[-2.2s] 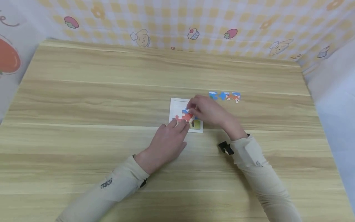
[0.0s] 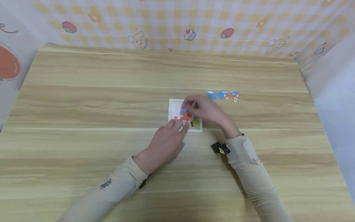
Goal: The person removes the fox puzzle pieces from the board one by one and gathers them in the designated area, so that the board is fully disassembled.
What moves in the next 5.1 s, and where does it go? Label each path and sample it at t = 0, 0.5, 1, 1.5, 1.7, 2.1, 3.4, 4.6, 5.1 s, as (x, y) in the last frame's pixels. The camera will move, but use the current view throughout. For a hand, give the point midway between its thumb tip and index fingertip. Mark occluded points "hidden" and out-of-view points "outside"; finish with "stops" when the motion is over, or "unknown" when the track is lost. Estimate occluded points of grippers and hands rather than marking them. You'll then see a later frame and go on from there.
orange and blue fox back puzzle piece: (186, 115) (186, 116) (210, 101) (227, 102) (228, 106) (227, 107) stops
right hand: (183, 109) (183, 109) (210, 93) (227, 94) (227, 97) (227, 100) (224, 93) stops

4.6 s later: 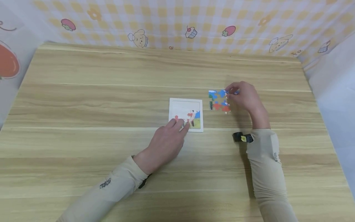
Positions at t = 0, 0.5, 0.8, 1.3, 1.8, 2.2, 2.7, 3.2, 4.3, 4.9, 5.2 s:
cream and blue fox chest puzzle piece: (195, 114) (195, 114) (195, 114) (195, 114) (195, 115) (195, 115) (194, 114) (194, 115) (222, 98) (237, 103) (237, 105)
right hand: (227, 93) (227, 93) (224, 89) (197, 110) (197, 115) (197, 111) (197, 110) (198, 110) (226, 93) (242, 97) (242, 99)

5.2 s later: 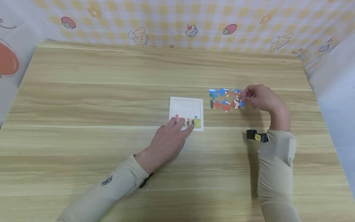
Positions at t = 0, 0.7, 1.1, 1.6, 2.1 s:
left hand: (185, 132) (185, 131) (185, 132) (186, 132) (172, 114)

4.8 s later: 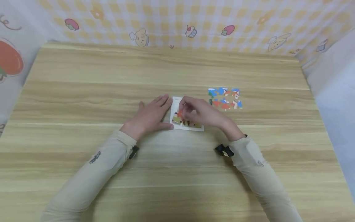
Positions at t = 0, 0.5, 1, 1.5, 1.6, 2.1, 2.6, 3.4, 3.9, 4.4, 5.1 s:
orange and green fox tail puzzle piece: (177, 117) (215, 107) (218, 121) (215, 117) (215, 117) (214, 118) (214, 117) hidden hidden hidden (214, 117)
green fox legs puzzle piece: (187, 123) (187, 123) (187, 123) (187, 123) (187, 123) (187, 123) (187, 123) (187, 123) (187, 121) (189, 123) (205, 112)
right hand: (180, 113) (219, 102) (220, 115) (217, 112) (216, 112) (214, 119) (215, 118) (196, 120) (190, 121) (192, 121) (208, 109)

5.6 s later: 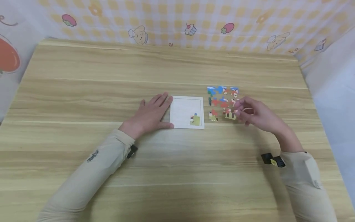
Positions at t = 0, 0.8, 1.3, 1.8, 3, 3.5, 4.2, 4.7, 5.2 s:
green grass corner puzzle piece: (196, 120) (196, 120) (196, 120) (196, 120) (196, 120) (196, 120) (194, 120) (194, 118) (220, 103)
right hand: (234, 110) (231, 113) (230, 117) (229, 118) (229, 115) (200, 120) (194, 120) (197, 116) (223, 100)

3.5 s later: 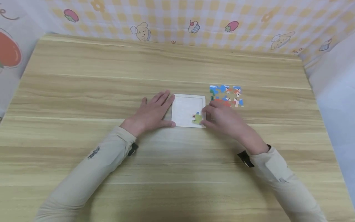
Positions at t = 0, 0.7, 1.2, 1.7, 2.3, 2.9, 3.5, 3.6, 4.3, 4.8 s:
green grass corner puzzle piece: (197, 118) (196, 119) (196, 117) (222, 102) (243, 101) (245, 112) (243, 114) (243, 114) stops
right hand: (202, 119) (196, 119) (199, 115) (226, 100) (248, 98) (249, 109) (246, 112) stops

